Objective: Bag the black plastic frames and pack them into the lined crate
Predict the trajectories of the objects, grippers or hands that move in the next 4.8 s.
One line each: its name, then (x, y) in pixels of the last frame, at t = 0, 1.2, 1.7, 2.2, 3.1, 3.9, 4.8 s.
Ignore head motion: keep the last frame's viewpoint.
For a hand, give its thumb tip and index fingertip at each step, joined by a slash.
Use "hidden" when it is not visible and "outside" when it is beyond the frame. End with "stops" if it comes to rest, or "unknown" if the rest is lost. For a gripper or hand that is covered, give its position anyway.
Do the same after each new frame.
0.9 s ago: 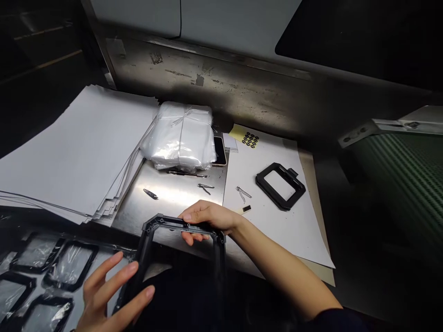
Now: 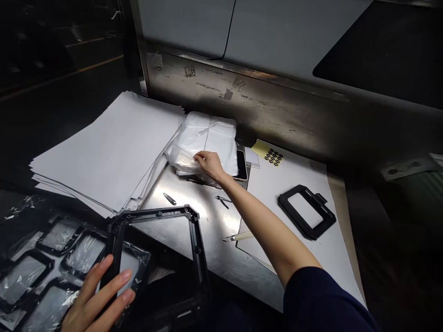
black plastic frame: (158, 269) (81, 331) outside outside outside outside outside
clear plastic bag: (194, 149) (155, 237) (159, 249) (130, 284) (158, 286) (145, 295) outside
left hand: (124, 297)/(132, 298) (135, 257)/(138, 258) outside/(81, 294) (116, 329)/(119, 328) (103, 325)/(108, 297) (84, 325)/(96, 314) outside
right hand: (195, 156)/(195, 158) (144, 259)/(148, 259) (146, 242)/(155, 242) (133, 303)/(137, 306) outside outside outside

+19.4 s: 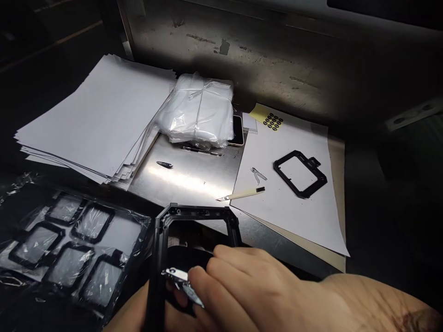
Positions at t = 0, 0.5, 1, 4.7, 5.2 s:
black plastic frame: hidden hidden (161, 228) (169, 209) (145, 222)
metal nail clipper: (181, 282) (187, 287) (237, 206) (230, 180) (230, 180)
right hand: (196, 300)/(205, 308) (196, 311)/(195, 286) (257, 209)/(240, 200) (203, 191)/(198, 177) (167, 153)/(169, 145)

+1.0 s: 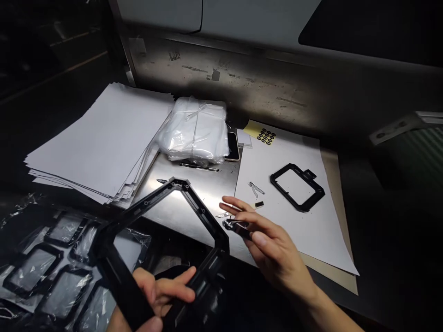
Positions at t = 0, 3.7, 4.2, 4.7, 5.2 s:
black plastic frame: (159, 254) (168, 231) (145, 244) (84, 252) (98, 327)
clear plastic bag: hidden hidden hidden (140, 149) (80, 288)
metal nail clipper: (234, 224) (228, 195) stops
left hand: (158, 303)/(160, 295) (197, 283)/(190, 260) (123, 240)/(127, 239) (96, 233)/(118, 226) (62, 322)/(76, 316)
right hand: (247, 234)/(232, 224) (199, 212)/(196, 197) (166, 174)/(167, 166) (139, 176)/(145, 181) (93, 241)/(119, 237)

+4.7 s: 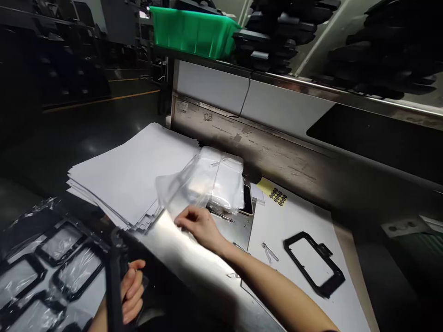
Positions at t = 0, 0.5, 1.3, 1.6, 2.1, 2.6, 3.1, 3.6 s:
black plastic frame: (116, 286) outside outside outside outside outside outside outside
clear plastic bag: (181, 192) (114, 330) outside outside outside outside outside outside
left hand: (134, 268)/(144, 263) outside outside outside outside outside outside outside
right hand: (176, 217)/(178, 222) (141, 280)/(153, 278) (82, 317)/(101, 314) (49, 324)/(75, 315) outside outside outside outside

